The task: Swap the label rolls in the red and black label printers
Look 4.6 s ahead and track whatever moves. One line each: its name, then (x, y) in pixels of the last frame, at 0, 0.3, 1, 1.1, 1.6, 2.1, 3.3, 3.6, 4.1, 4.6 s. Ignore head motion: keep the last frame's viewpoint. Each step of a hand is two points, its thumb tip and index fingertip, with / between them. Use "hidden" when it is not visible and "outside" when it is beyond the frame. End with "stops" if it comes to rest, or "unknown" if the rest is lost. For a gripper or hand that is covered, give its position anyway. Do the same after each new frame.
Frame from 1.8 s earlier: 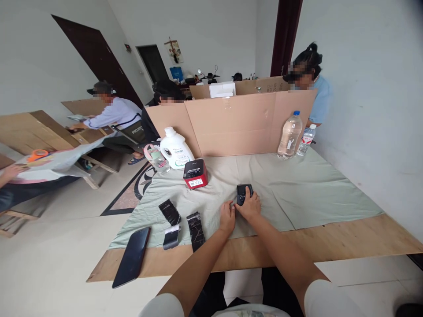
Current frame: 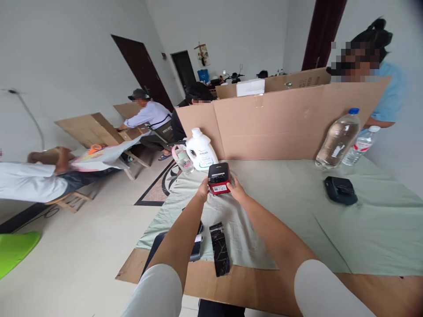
red label printer with black lid: (219, 178) (226, 178) (283, 211) (283, 210) stops
left hand: (207, 177)/(210, 178) (219, 179)/(219, 175) unknown

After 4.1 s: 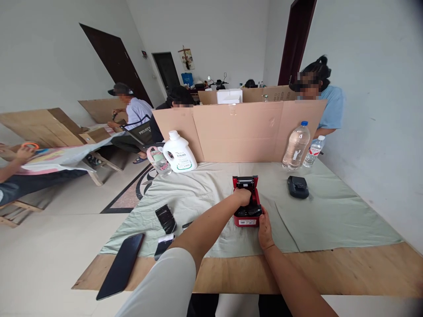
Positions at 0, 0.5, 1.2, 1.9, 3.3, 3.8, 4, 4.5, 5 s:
black label roll: (166, 218) (166, 218) (166, 218) (166, 220) (249, 203) (247, 204) (247, 204) (248, 204) (246, 207)
black label roll: (249, 202) (247, 200) (191, 208) stops
left hand: (251, 204)/(250, 200) (248, 203)/(251, 198) (186, 206)/(187, 197) (166, 216)/(165, 210) (244, 201)/(249, 195) (245, 204)/(249, 199) (246, 203)/(248, 199) (239, 186)/(247, 185) (238, 192)/(246, 190)
right hand: (262, 215)/(260, 204) (261, 215)/(260, 205) (262, 215)/(261, 206) (261, 215)/(260, 207) (245, 215)/(245, 212) stops

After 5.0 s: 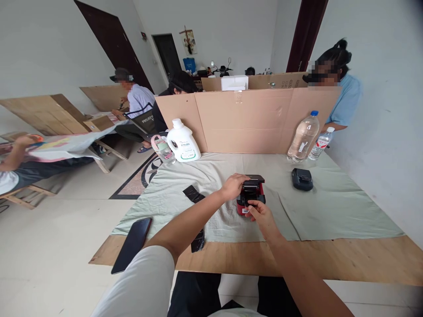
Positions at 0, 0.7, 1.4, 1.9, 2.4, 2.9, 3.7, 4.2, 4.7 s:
black label printer: (302, 179) (302, 179) (302, 179) (302, 179) (302, 179) (302, 179) (296, 176) (249, 196) (247, 199)
red label printer with black lid: (251, 195) (250, 196) (250, 193) (241, 191) (196, 168) stops
left hand: (242, 182)/(250, 180) (247, 196)/(250, 192) (248, 214)/(250, 192) (230, 185)/(234, 179) (186, 160)/(194, 162) (188, 167)/(185, 169) (230, 209)/(232, 204) (240, 197)/(242, 192) (238, 197)/(240, 194)
right hand: (248, 205)/(248, 203) (251, 206)/(257, 190) (255, 210)/(255, 193) (248, 187)/(252, 180) (199, 160)/(203, 160) (200, 177)/(207, 169) (289, 182)/(310, 176) (243, 203)/(259, 192) (253, 199)/(254, 195)

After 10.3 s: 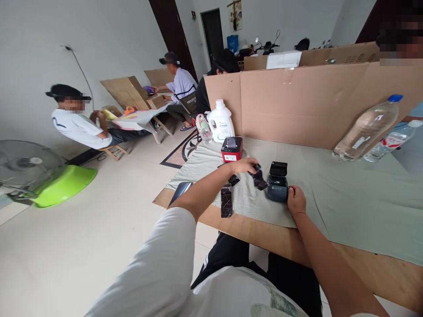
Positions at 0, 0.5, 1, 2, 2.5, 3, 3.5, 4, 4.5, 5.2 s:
black marbled label roll: (227, 201) (227, 201) (226, 201) (280, 186) (279, 186) (278, 186) (277, 189) hidden hidden hidden
black label roll with curled strip: (258, 176) (205, 187) (206, 183) stops
left hand: (255, 174)/(261, 170) (206, 186)/(213, 180) (227, 192)/(231, 185) (278, 181)/(282, 177) (278, 182)/(281, 179) (279, 178)/(279, 177) (268, 174)/(277, 169) (271, 183)/(277, 181) (274, 185)/(277, 181) (276, 196)/(278, 181)
right hand: (291, 189)/(288, 187) (290, 188)/(288, 187) (290, 188)/(287, 187) (290, 188)/(285, 187) (288, 188)/(285, 181) (288, 189)/(284, 181) (288, 178)/(286, 169) (285, 187)/(281, 180) (279, 189)/(281, 178) (274, 202)/(278, 180)

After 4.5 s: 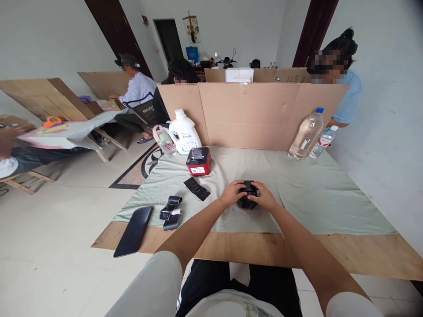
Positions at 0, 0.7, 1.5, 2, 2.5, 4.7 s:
black label printer: (247, 195) (248, 194) (257, 182) (300, 171) stops
red label printer with black lid: (199, 161) (199, 161) (199, 161) (199, 161) (199, 161) (254, 184)
left hand: (245, 193)/(247, 187) (248, 203)/(248, 187) (245, 222)/(247, 209) (245, 225)/(248, 209) (194, 170)/(193, 166) (245, 183)/(243, 179)
right hand: (249, 195)/(251, 184) (247, 209)/(248, 187) (252, 192)/(263, 176) (292, 175)/(308, 168) (252, 166)/(257, 158) (259, 184)/(256, 185)

